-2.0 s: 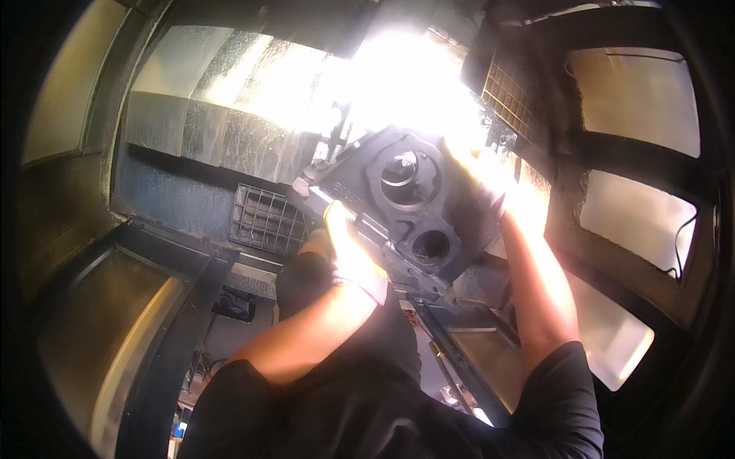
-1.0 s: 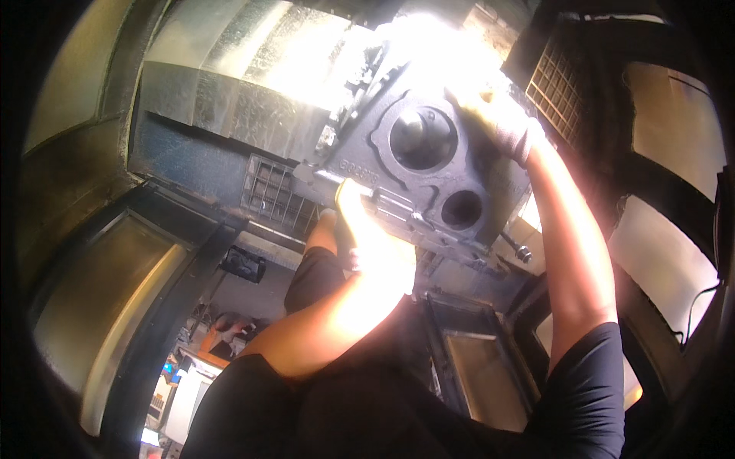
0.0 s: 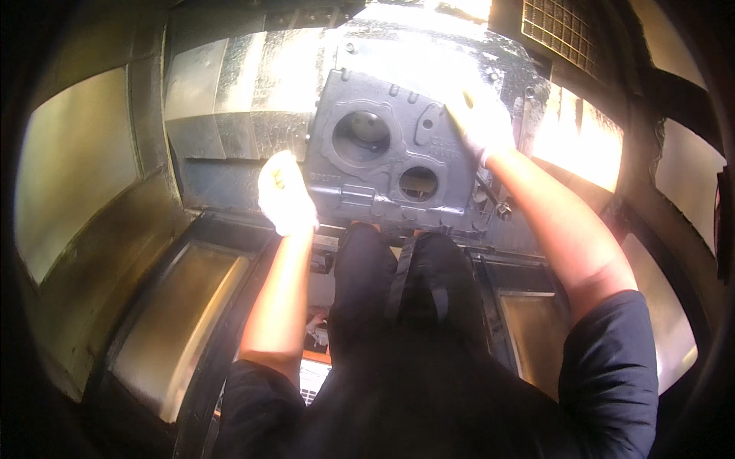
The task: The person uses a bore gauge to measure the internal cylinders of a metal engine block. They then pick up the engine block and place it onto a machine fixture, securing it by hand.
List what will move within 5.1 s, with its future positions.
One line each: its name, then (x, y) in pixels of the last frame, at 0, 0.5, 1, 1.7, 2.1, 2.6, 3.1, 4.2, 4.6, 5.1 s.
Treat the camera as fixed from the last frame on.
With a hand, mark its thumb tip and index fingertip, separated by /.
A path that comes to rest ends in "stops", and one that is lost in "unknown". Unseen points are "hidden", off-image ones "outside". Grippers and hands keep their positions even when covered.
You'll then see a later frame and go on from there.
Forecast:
gray cast metal engine block: (396, 149) (402, 145) (405, 119) (402, 127) (400, 128) (400, 131) (413, 164) (399, 142) stops
short steel bolt with nut: hidden hidden hidden hidden hidden hidden hidden (368, 246) (328, 251) (273, 172)
left hand: (288, 157)/(284, 154) (292, 157)/(288, 153) (297, 148)/(291, 144) (320, 168)/(314, 154) (319, 171)/(314, 157) (323, 162)/(317, 147) (328, 171)/(316, 155) (351, 264)/(344, 247) (325, 266)/(317, 243) (273, 181)/(278, 167)
right hand: (448, 91)/(457, 82) (454, 91)/(465, 81) (453, 85)/(463, 68) (462, 92)/(465, 82) (462, 96)/(466, 86) (470, 82)/(468, 65) (468, 242)/(469, 229) (370, 253)/(366, 234) (322, 263)/(325, 245) (514, 88)/(528, 84)

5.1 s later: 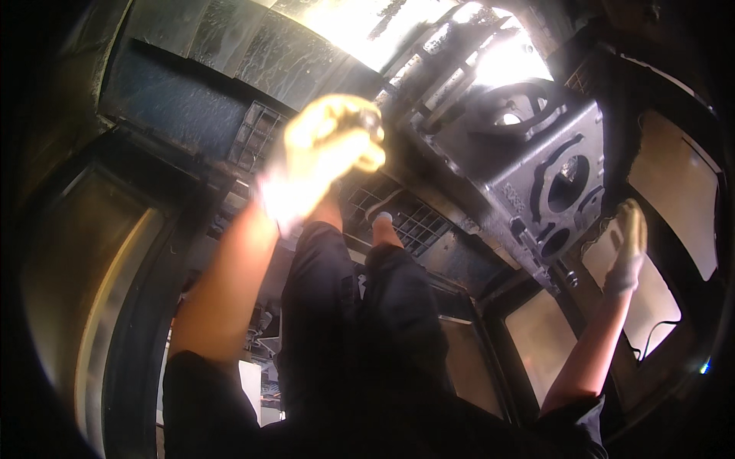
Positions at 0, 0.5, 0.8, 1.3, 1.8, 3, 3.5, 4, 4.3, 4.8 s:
short steel bolt with nut: (367, 120) (419, 97) (445, 112) (448, 124) (449, 127) hidden (400, 234) (367, 212) (350, 201) (326, 185)
left hand: (366, 138)/(376, 116) (420, 103)/(424, 93) (438, 114)/(449, 106) (441, 126)/(452, 115) (435, 124)/(446, 120) (312, 103)/(320, 79) (388, 236)/(399, 216) (310, 219)/(322, 191) (306, 205)/(322, 182) (313, 191)/(328, 170)
right hand: (640, 213)/(628, 201) (610, 193)/(594, 187) (611, 200)/(597, 190) (605, 202)/(597, 190) (609, 209)/(600, 197) (610, 189)/(592, 178) (441, 282)/(458, 234) (321, 196)/(334, 173) (316, 198)/(330, 179) (309, 208)/(337, 176)

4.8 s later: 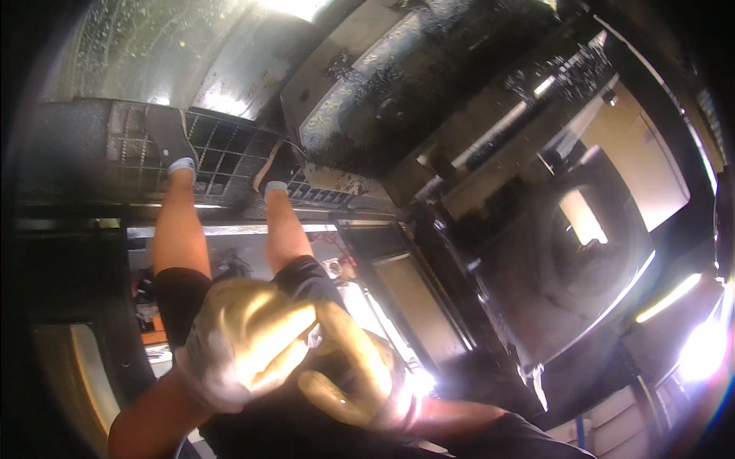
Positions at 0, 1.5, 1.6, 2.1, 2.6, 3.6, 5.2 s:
short steel bolt with nut: (314, 336) (485, 196) (487, 196) (485, 183) (625, 339) (467, 197) (483, 190)
left hand: (298, 349)/(305, 313) (471, 193)/(487, 174) (473, 192)/(489, 173) (489, 201)/(497, 178) (598, 345)/(618, 320) (454, 204)/(473, 179) (472, 200)/(460, 186)
right hand: (312, 381)/(320, 312) (583, 234)/(577, 213) (584, 237)/(578, 214) (589, 235)/(588, 214) (611, 360)/(652, 329) (597, 218)/(579, 199) (579, 219)/(582, 200)

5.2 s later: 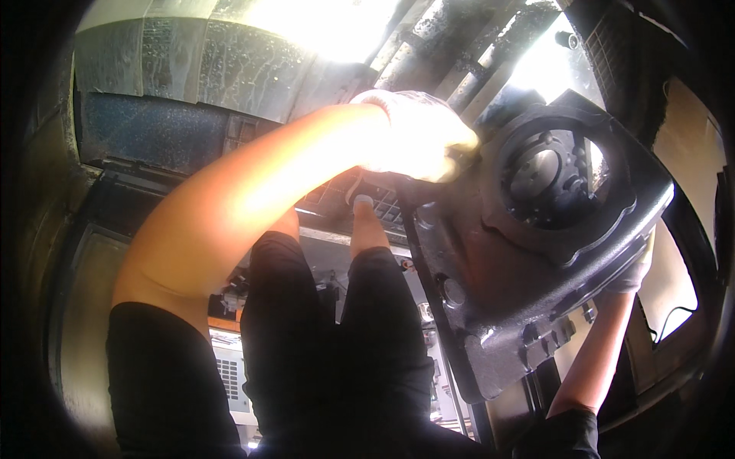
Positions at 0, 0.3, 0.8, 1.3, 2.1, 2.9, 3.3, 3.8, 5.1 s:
left hand: (448, 163)/(449, 159) (448, 160)/(456, 152) (415, 191)/(436, 144) (417, 274)/(440, 259) (394, 252)/(435, 240) (602, 255)/(631, 241) (612, 258)/(641, 222) (611, 231)/(663, 179) (604, 251)/(628, 226)
right hand: (634, 228)/(640, 209) (641, 228)/(641, 208) (628, 249)/(646, 230) (617, 251)/(633, 226) (624, 235)/(630, 212) (495, 288)/(493, 281) (440, 224)/(446, 208) (412, 205)/(410, 189) (525, 262)/(516, 246)

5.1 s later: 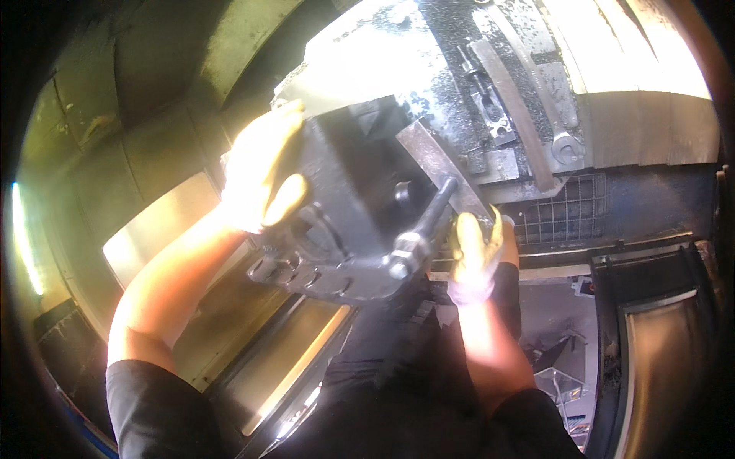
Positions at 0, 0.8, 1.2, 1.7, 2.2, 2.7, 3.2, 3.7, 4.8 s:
steel clamp bar: (446, 174) (412, 235) (436, 242) stops
small dark support bolt: hidden hidden (569, 239) (499, 257) hidden hidden hidden hidden (506, 263)
left hand: (296, 173)/(297, 117) (312, 167)/(312, 107) (277, 177)/(280, 116) (253, 151)/(237, 129) (270, 144)/(247, 135) (230, 152)/(211, 141) (203, 153)/(192, 143) (166, 177)/(188, 152) (289, 187)/(277, 125)
right hand: (465, 218)/(471, 203) (489, 245)/(498, 230) (549, 251)/(547, 209) (502, 268)/(494, 245) (495, 255)/(484, 238) (498, 244)/(512, 214) (496, 243)/(512, 212) (499, 245)/(491, 226) (493, 270)/(492, 252)

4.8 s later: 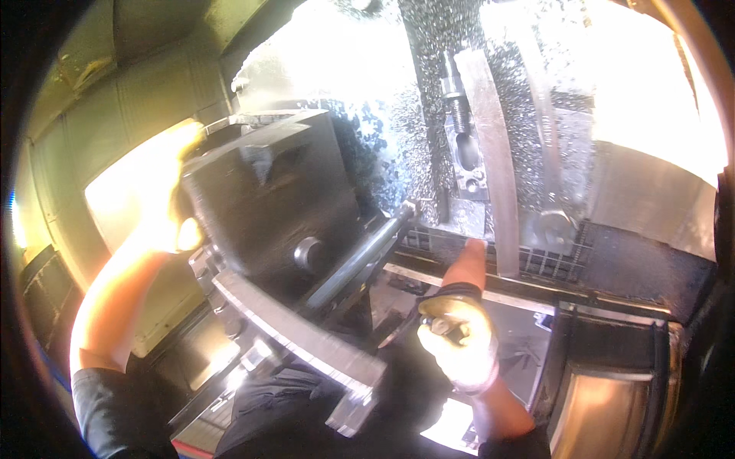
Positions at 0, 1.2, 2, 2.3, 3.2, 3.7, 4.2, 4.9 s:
small dark support bolt: (442, 328) (386, 160) (371, 159) (376, 157) (378, 160) (375, 158) (379, 156) hidden
left hand: (203, 221)/(189, 149) (211, 221)/(205, 150) (208, 218)/(203, 156) (206, 216)/(201, 156) (210, 218)/(203, 157) (206, 213)/(202, 155) (208, 214)/(204, 155) (168, 222)/(148, 169)
right hand: (425, 332)/(430, 311) (390, 169)/(383, 152) (380, 180)/(379, 158) (388, 177)/(383, 162) (391, 179)/(390, 163) (383, 177)/(382, 153) (389, 168)/(387, 158) (139, 183)/(170, 83)

